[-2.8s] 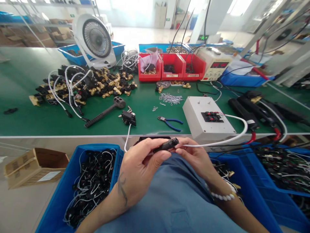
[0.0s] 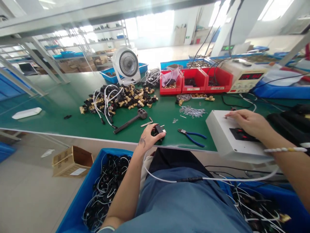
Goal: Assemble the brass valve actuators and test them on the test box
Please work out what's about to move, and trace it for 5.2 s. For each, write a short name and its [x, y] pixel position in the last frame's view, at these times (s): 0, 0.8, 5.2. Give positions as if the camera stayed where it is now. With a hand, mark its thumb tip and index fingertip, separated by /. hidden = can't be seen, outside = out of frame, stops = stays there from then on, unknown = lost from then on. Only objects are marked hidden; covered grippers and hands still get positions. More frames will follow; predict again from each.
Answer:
black actuator with white cable: [158, 131] [200, 158] hidden
left hand: [163, 133]/[158, 125] [204, 181]/[193, 139] [114, 111]/[112, 111]
right hand: [230, 111]/[227, 116] [215, 148]/[190, 140] unknown

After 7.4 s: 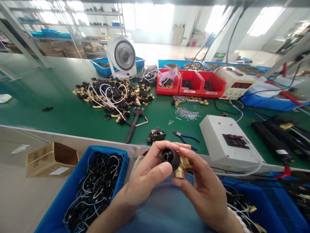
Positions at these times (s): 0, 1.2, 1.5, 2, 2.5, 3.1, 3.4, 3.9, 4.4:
black actuator with white cable: [157, 135] [163, 137] [171, 141] [170, 140] [174, 143] [188, 143] [200, 149] [194, 150] [185, 146]
brass valve with black collar: [175, 162] [169, 162] [175, 167] [175, 166] [179, 163] [198, 172] [213, 181] [206, 176] [194, 172]
left hand: [172, 163]/[179, 152] [153, 126]/[158, 119] [167, 141]/[173, 123] [163, 137]/[172, 123] [175, 152]/[173, 122] [191, 175]/[181, 138] [205, 184]/[196, 143] [202, 180]/[191, 145] [193, 177]/[179, 140]
right hand: [171, 175]/[181, 149] [176, 163]/[167, 152] [183, 162]/[170, 154] [182, 167]/[174, 151] [184, 162]/[177, 148] [217, 152]/[198, 132] [231, 141]/[204, 134] [217, 136]/[197, 138] [212, 119]/[215, 117]

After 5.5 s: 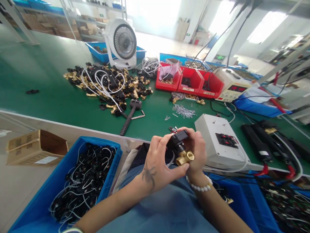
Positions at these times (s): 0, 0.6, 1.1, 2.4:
black actuator with white cable: [178, 139] [157, 130] [156, 127] [161, 131]
brass valve with black collar: [184, 157] [163, 139] [163, 141] [165, 141]
left hand: [183, 162]/[174, 135] [163, 144]/[154, 127] [164, 145]/[152, 122] [167, 145]/[159, 126]
right hand: [195, 129]/[177, 131] [165, 118]/[168, 119] [174, 119]/[170, 118] [174, 132]/[178, 121]

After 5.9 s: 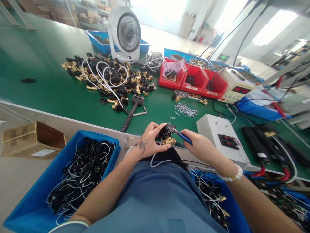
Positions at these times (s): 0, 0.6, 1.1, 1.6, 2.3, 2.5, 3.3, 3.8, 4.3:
blue-handled pliers: [180, 135] [181, 134] [182, 134] [222, 117] [218, 119] [181, 139] [199, 127] [202, 127] [179, 131]

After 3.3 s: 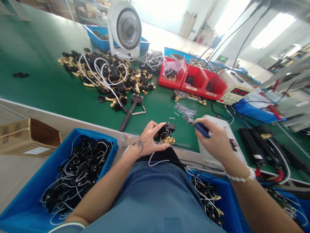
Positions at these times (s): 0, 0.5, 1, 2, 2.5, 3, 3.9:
blue-handled pliers: [199, 127] [201, 127] [178, 131] [183, 134] [196, 129] [229, 122] [196, 132]
left hand: [168, 145]/[168, 123] [169, 145]/[168, 124] [170, 145]/[167, 128] [170, 143]/[164, 134] stops
right hand: [193, 129]/[190, 126] [193, 128]/[190, 126] [171, 135]/[169, 132] [190, 133]/[188, 129] [195, 130]/[192, 127] [189, 132]/[187, 126] [192, 132]/[189, 129]

